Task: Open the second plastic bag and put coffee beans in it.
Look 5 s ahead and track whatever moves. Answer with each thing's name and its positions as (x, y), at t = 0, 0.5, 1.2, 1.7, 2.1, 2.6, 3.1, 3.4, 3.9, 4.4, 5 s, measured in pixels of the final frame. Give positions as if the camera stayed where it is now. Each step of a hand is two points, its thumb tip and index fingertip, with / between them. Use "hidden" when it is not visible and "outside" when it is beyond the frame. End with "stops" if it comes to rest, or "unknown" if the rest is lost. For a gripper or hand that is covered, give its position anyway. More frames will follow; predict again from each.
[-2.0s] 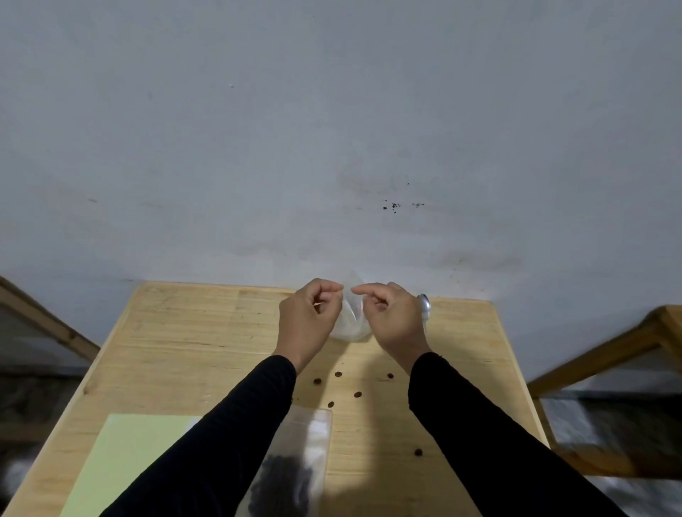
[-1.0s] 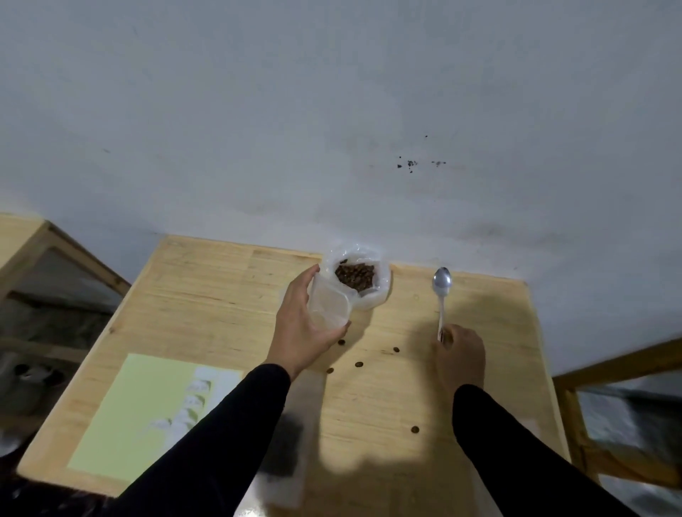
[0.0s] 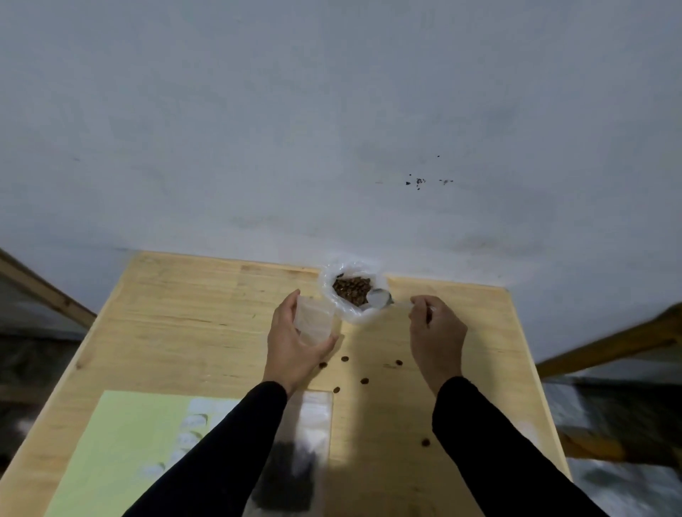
metal spoon: (399, 302) (383, 300) (388, 281) (380, 296) (373, 281) (374, 297) (390, 293) (376, 288) (365, 307) (435, 329) (445, 321)
clear zip plastic bag: (314, 321) (316, 318) (327, 306) (328, 309) (329, 305) (330, 304) (330, 304) (330, 301) (322, 304) (329, 314) (350, 321)
left hand: (338, 334)/(297, 289) (339, 331)/(301, 287) (350, 320)/(311, 282) (350, 320)/(314, 279) (352, 320)/(318, 281) (355, 318)/(317, 279) (351, 318)/(316, 277) (348, 318)/(323, 283) (340, 323)/(312, 281) (353, 330)/(317, 284) (376, 336)/(330, 287)
right hand: (421, 298)/(411, 301) (408, 301)/(393, 302) (413, 272)/(403, 277) (406, 298)/(394, 299) (405, 272)/(390, 277) (400, 292)/(385, 298) (422, 292)/(406, 293) (409, 279)/(393, 285) (386, 326)/(383, 321) (440, 351)/(441, 345) (447, 344)/(448, 343)

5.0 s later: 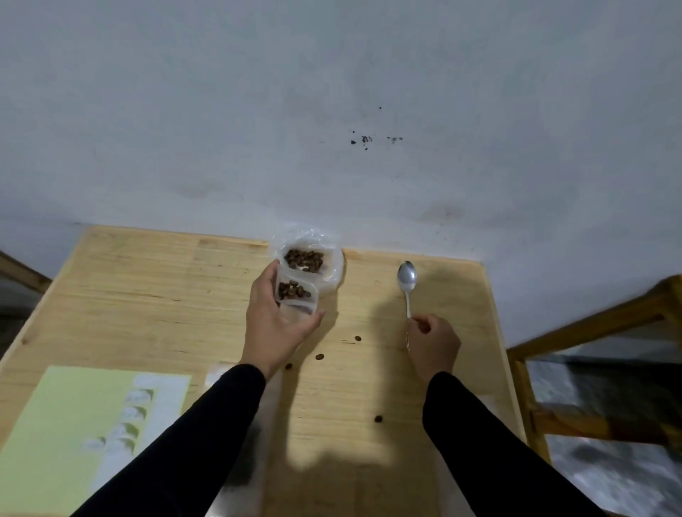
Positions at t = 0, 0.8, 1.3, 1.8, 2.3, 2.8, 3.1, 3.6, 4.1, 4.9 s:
clear zip plastic bag: (296, 294) (268, 297) (203, 323) (205, 315) (201, 295) (215, 310) (214, 324) (218, 320) (219, 418) (242, 439)
left hand: (323, 310)/(276, 260) (264, 263)/(246, 218) (191, 254)/(173, 237) (198, 262)/(194, 259) (195, 234)/(186, 230) (205, 239)/(204, 242) (220, 258)/(220, 256) (226, 263)/(227, 264) (223, 367)/(226, 348) (234, 414)/(240, 410)
right hand: (409, 320)/(411, 319) (281, 241)/(282, 250) (272, 266)/(263, 263) (254, 262)/(247, 263) (258, 244)/(244, 227) (271, 247)/(265, 234) (253, 259)/(237, 257) (233, 261)/(232, 260) (242, 387)/(238, 383) (253, 427)/(256, 420)

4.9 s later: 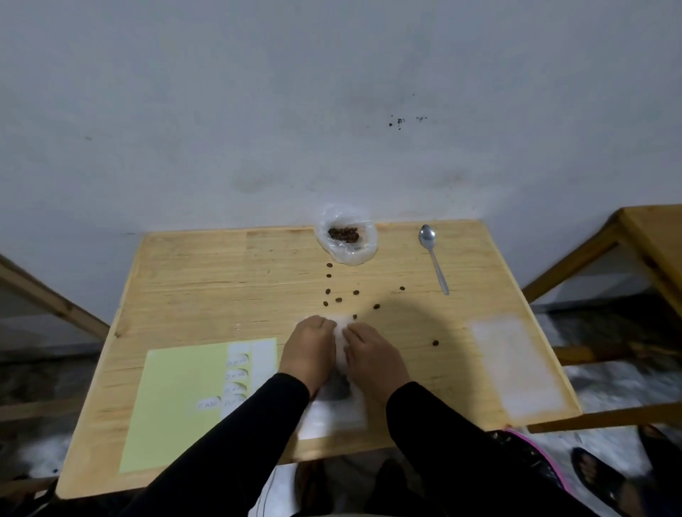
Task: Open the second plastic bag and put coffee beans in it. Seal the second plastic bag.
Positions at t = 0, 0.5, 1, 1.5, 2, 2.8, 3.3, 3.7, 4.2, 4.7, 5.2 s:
clear zip plastic bag: (515, 365) (515, 365) (517, 359) (529, 359) (534, 309) (369, 222) (345, 226) (359, 219) (370, 219) (370, 230) (380, 224)
left hand: (323, 358)/(328, 352) (466, 330)/(463, 316) (476, 328)/(470, 317) (480, 317)/(493, 320) (486, 266)/(486, 253) (351, 205)/(354, 190) (343, 215)/(343, 207) (351, 215)/(353, 208) (345, 214)/(352, 208) (384, 265)/(356, 193) (390, 256)/(359, 200)
right hand: (348, 358)/(345, 356) (503, 345)/(503, 327) (509, 361)/(506, 342) (523, 347)/(530, 326) (537, 273)/(537, 271) (363, 217)/(357, 203) (350, 221)/(344, 220) (357, 214)/(353, 208) (382, 219)/(366, 215) (369, 224)/(353, 219) (381, 222)/(368, 214)

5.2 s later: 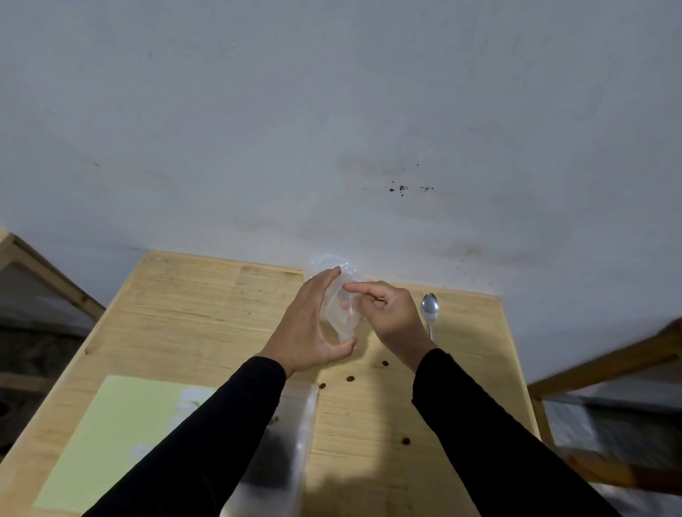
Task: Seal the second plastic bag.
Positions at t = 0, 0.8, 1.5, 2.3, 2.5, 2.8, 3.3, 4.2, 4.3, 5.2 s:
metal spoon: (430, 327) (414, 320) (369, 298) (373, 284) (366, 276) (373, 273) (360, 291) (366, 274) (358, 284) (371, 273)
clear zip plastic bag: (341, 309) (285, 276) (296, 300) (307, 298) (308, 296) stops
left hand: (359, 338)/(339, 267) (308, 296)/(265, 244) (316, 317)/(283, 267) (325, 314)/(295, 267) (326, 312)/(296, 265) (325, 312)/(295, 266) (325, 309)/(294, 266) stops
right hand: (359, 296)/(344, 286) (419, 337)/(417, 336) (381, 288)/(372, 296) (398, 283)/(381, 282) (392, 268)/(374, 271) (398, 260)/(381, 268) (379, 292)/(366, 290) (394, 260)/(375, 269) (383, 272)/(364, 284) (398, 269)/(379, 270)

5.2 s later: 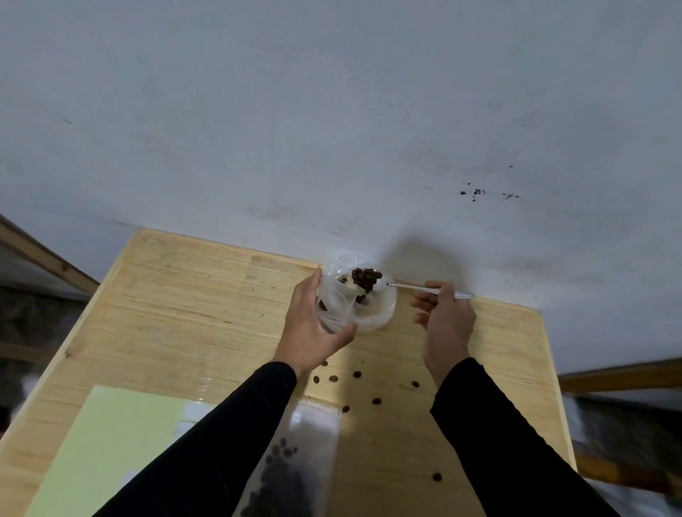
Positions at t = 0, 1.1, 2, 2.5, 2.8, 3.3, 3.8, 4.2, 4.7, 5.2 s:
metal spoon: (413, 287) (471, 356) (483, 365) stops
clear zip plastic bag: (336, 304) (340, 298) (448, 356) (446, 399) (384, 425) (314, 508) (309, 514) outside (308, 483) (280, 493)
left hand: (359, 324)/(318, 266) (366, 316)/(316, 252) (472, 375)/(416, 298) (442, 352)/(423, 295) (352, 335)/(336, 303) (296, 395)/(299, 400) (302, 394)/(312, 400) (330, 399)/(334, 402) (306, 367)/(307, 365) (282, 415)/(286, 390)
right hand: (448, 286)/(426, 285) (473, 375)/(475, 371) (492, 329)/(488, 339) (451, 330)/(443, 332) (436, 356)/(458, 337) (372, 416)/(379, 416) (360, 404)/(372, 407) (331, 402)/(339, 398) (337, 392)/(336, 385) (318, 426)/(319, 406)

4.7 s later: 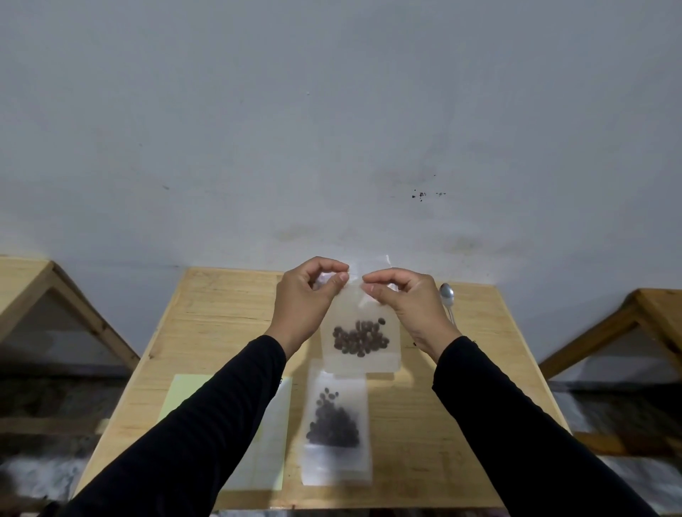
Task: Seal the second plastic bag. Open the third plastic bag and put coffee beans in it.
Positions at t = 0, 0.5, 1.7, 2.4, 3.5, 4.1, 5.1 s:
clear zip plastic bag: (360, 318) (339, 377) (342, 411) stops
clear zip plastic bag: (529, 428) (529, 428) (529, 428) (520, 428) (417, 281) (380, 271) (374, 270)
left hand: (346, 274)/(347, 269) (330, 337)/(329, 323) (418, 378)/(416, 375) (496, 404)/(489, 376) (410, 265)/(410, 260) (375, 267)/(375, 259) (388, 291)/(368, 247)
right hand: (365, 285)/(364, 278) (354, 342)/(352, 329) (442, 391)/(448, 377) (526, 433)/(527, 410) (419, 277)/(413, 267) (384, 271)/(381, 269) (388, 266)/(373, 255)

